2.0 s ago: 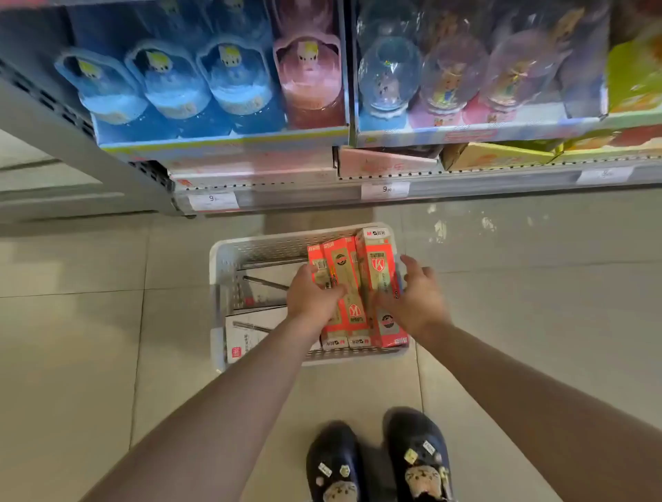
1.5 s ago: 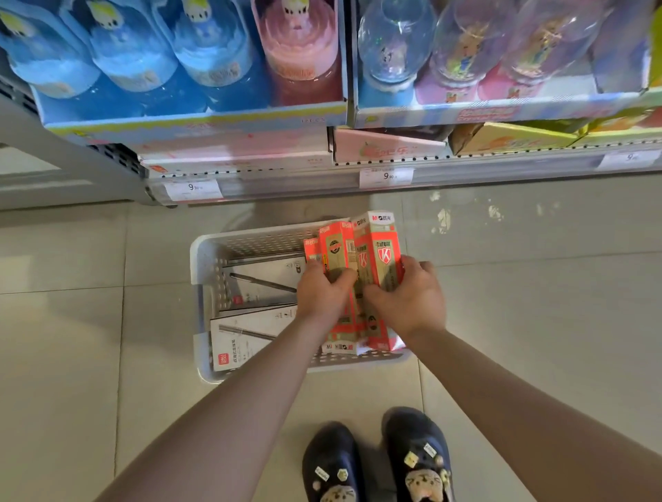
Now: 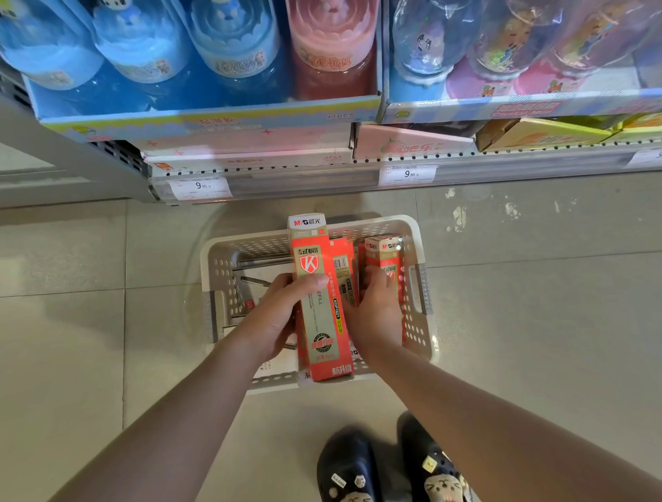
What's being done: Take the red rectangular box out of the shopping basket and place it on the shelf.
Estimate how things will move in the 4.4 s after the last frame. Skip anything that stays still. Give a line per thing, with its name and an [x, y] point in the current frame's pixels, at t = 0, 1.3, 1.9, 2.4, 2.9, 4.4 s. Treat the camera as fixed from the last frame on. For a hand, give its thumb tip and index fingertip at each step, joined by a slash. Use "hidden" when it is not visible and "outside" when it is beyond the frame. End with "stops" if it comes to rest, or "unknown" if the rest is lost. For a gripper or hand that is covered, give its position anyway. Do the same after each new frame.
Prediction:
red and gold refill box: [319, 300] [301, 304] [280, 321] hidden hidden hidden
red and gold refill box: [344, 285] [338, 279] [346, 300] hidden hidden hidden
left hand: [332, 278]/[325, 274] [308, 282]/[325, 280] [283, 307]/[322, 293] unknown
right hand: [334, 288]/[362, 268] [332, 293]/[352, 290] [344, 266]/[334, 293] unknown

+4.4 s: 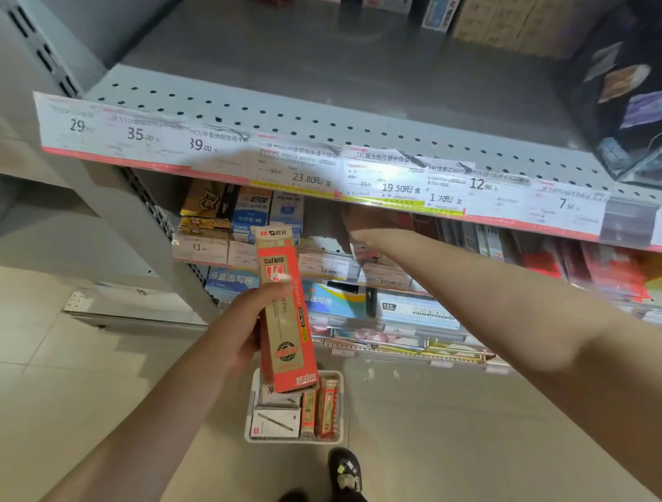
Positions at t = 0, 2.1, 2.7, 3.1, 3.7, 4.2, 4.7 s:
red and gold refill box: [284, 311] [371, 229] [370, 222] [371, 224] [374, 211] [374, 211] [370, 225]
red and gold refill box: hidden [307, 308] [302, 304] [303, 303] [317, 225] [342, 218] [342, 215]
red and gold refill box: [362, 240] hidden hidden hidden hidden hidden [365, 254]
left hand: [297, 287]/[300, 293] [296, 287]/[310, 279] [292, 283]/[303, 275] [293, 283]/[308, 272] [303, 209]/[316, 203] [330, 238]/[332, 212] [336, 242]/[342, 220]
right hand: [340, 238]/[339, 253] [350, 222]/[357, 213] [372, 258]/[362, 189] [363, 263]/[362, 217] [312, 260]/[311, 218] [336, 241]/[326, 229] [362, 218]/[362, 215]

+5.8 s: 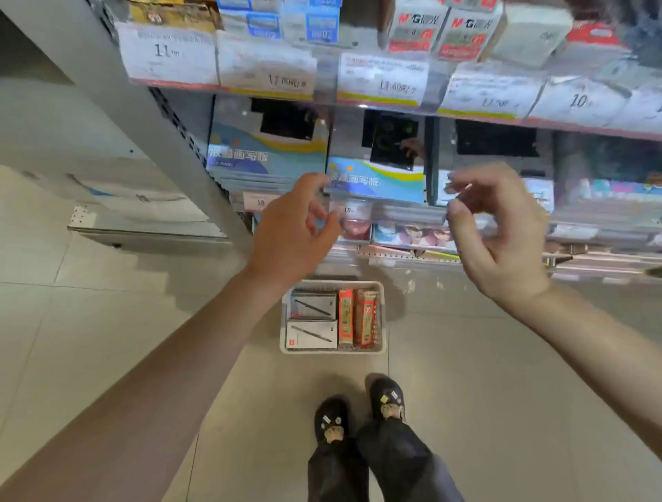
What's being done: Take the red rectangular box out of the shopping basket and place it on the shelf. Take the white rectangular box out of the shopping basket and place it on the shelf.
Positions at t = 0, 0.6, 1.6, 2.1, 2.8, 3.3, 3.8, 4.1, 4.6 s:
red and gold refill box: [345, 317] [345, 317] [349, 310] [340, 318] [317, 319] [313, 318] [307, 313] stops
red and gold refill box: [367, 318] [367, 318] [366, 317] [359, 310] [328, 309] [325, 309] [318, 306] [320, 308] [310, 268]
left hand: [340, 210]/[331, 179] [340, 309]/[334, 298] [359, 306]/[344, 295] [346, 302]/[354, 298] [327, 305]/[328, 304] [318, 301]/[327, 297] [311, 295]/[319, 292] [314, 296]/[322, 293] [317, 295]/[319, 289]
right hand: [458, 193]/[451, 173] [372, 306]/[372, 298] [363, 309]/[367, 292] [357, 290]/[355, 277] [361, 318]/[350, 308] [356, 312]/[347, 299] [360, 306]/[357, 301] [371, 310]/[364, 302] [356, 304]/[354, 290]

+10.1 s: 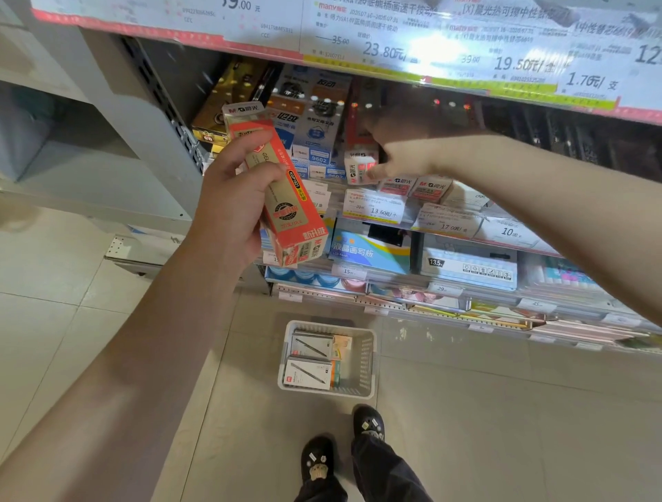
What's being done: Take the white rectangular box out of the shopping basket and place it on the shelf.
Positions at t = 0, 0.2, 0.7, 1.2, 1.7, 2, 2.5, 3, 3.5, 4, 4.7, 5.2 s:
red and gold refill box: [362, 140] [366, 141] [364, 160] [362, 179] stops
red and gold refill box: [277, 186] [281, 184] [356, 146] [384, 124] [385, 130] [381, 126] [380, 135] stops
stack of white pen boxes: [307, 374] [307, 374] [307, 374] [307, 374] [307, 374] [307, 374] [307, 374] [307, 374] [310, 374] [310, 373] [318, 359] [307, 369]
left hand: [281, 169]/[276, 130] [285, 169]/[281, 128] [351, 116]/[336, 114] [376, 150]/[374, 149] [393, 164]/[383, 119] [378, 162]/[381, 119] [334, 270]/[332, 248] [310, 353]/[308, 341] [314, 383]/[308, 354] [316, 380]/[306, 365] [311, 367]/[309, 355] [298, 376]/[298, 363]
right hand: [357, 180]/[367, 168] [351, 180]/[367, 171] [354, 159]/[350, 94] [363, 150]/[361, 96] [383, 167]/[378, 96] [375, 159]/[376, 94] [393, 297]/[381, 286] [344, 368]/[344, 361] [316, 378]/[324, 372] [316, 375]/[319, 369] [330, 366]/[327, 355] [324, 350]/[330, 332]

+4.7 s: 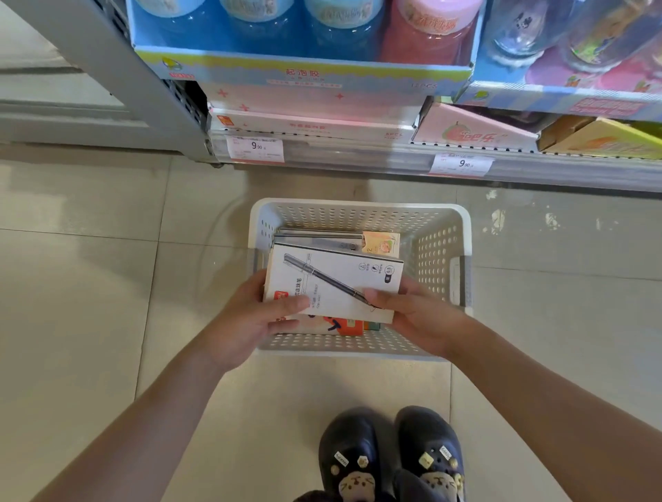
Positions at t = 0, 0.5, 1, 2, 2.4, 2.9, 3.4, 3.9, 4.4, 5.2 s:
stack of white pen boxes: [333, 284] [273, 305] [230, 292] hidden hidden hidden hidden hidden hidden hidden
stack of grey pen boxes: [319, 240] [315, 259] [309, 252] [308, 201] hidden hidden hidden hidden hidden hidden
left hand: [313, 307]/[309, 276] [278, 336]/[282, 296] [268, 319]/[266, 288] [88, 412]/[162, 284] unknown
right hand: [364, 298]/[354, 271] [345, 261]/[354, 226] [336, 266]/[346, 238] [368, 270]/[379, 217] unknown

